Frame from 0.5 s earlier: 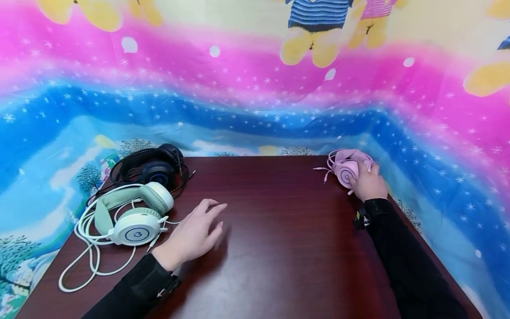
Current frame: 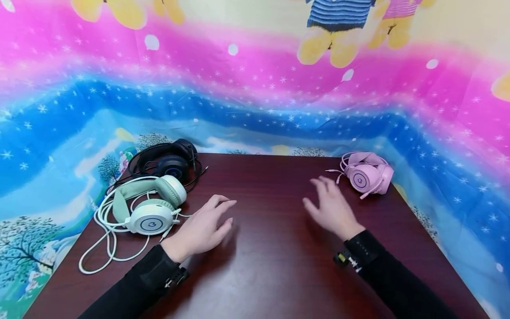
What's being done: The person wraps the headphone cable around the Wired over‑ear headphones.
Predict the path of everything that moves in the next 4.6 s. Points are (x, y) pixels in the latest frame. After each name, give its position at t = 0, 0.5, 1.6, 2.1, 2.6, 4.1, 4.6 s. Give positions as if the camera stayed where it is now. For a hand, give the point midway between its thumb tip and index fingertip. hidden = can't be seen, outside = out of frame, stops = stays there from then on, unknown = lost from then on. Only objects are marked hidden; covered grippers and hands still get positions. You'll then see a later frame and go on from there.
mint green wired over-ear headphones: (147, 206) (147, 206) (184, 221) (244, 215) (261, 211) (265, 216) (267, 217)
left hand: (234, 212) (184, 202) (183, 244) (248, 240) (266, 232) (239, 197) (244, 196)
right hand: (311, 190) (265, 233) (279, 226) (299, 217) (309, 217) stops

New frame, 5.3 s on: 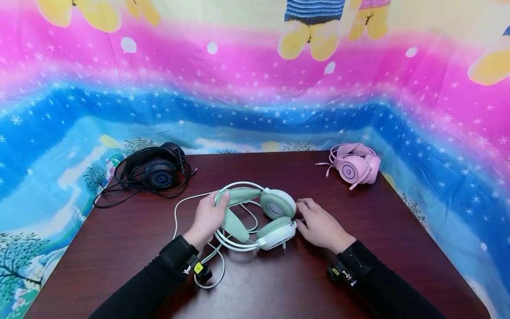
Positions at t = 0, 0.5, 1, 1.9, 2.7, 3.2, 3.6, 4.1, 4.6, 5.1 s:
mint green wired over-ear headphones: (255, 216) (241, 195) (247, 200) (251, 200) (249, 195) (248, 193) (250, 196) (251, 193) (249, 194) (232, 191)
left hand: (228, 192) (207, 178) (211, 183) (220, 182) (209, 177) (206, 178) (210, 181) (211, 173) (216, 170) (202, 166)
right hand: (297, 213) (289, 209) (273, 214) (278, 221) (266, 225) (258, 234) (246, 235) (252, 244) (253, 245) (267, 225)

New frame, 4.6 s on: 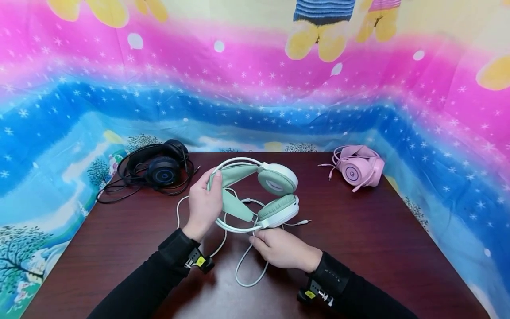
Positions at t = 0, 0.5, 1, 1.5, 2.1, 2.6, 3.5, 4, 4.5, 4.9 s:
mint green wired over-ear headphones: (253, 194) (237, 190) (242, 206) (252, 228) (256, 226) (252, 206) (248, 190) (245, 192) (242, 196) (237, 193)
left hand: (221, 169) (207, 164) (215, 174) (226, 192) (227, 189) (217, 183) (211, 181) (209, 180) (208, 179) (202, 174)
right hand: (257, 245) (271, 225) (283, 197) (283, 185) (278, 198) (278, 214) (253, 233) (247, 240) stops

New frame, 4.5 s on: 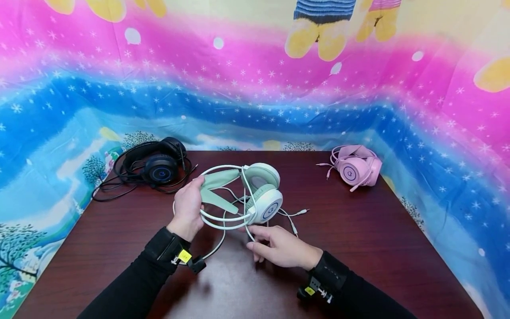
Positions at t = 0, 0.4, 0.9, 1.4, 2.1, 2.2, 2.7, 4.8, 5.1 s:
mint green wired over-ear headphones: (241, 195) (235, 192) (231, 187) (219, 187) (245, 213) (246, 213) (246, 214) (255, 210) (251, 202)
left hand: (206, 177) (200, 172) (194, 163) (186, 160) (218, 178) (219, 177) (220, 180) (219, 189) (212, 186)
right hand: (243, 241) (245, 238) (257, 244) (283, 230) (279, 198) (276, 197) (268, 198) (280, 230) unknown

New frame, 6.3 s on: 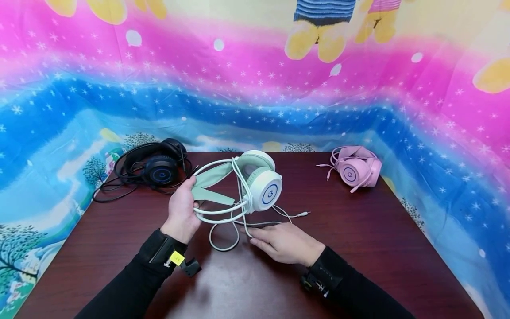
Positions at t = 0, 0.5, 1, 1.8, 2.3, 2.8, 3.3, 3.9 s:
mint green wired over-ear headphones: (238, 185) (237, 193) (233, 190) (226, 185) (239, 204) (239, 212) (238, 215) (249, 237)
left hand: (196, 178) (200, 181) (196, 169) (191, 163) (210, 178) (212, 184) (210, 189) (227, 202)
right hand: (248, 238) (249, 236) (265, 238) (284, 223) (283, 207) (293, 191) (296, 180) (276, 181)

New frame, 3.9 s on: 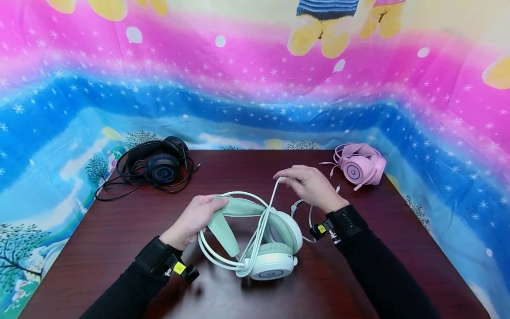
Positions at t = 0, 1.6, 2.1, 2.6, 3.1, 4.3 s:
mint green wired over-ear headphones: (252, 236) (256, 200) (249, 196) (241, 195) (231, 191) (250, 229)
left hand: (229, 201) (218, 183) (211, 179) (207, 179) (198, 172) (226, 196)
right hand: (279, 180) (246, 232) (246, 242) (259, 242) (273, 242) (283, 199)

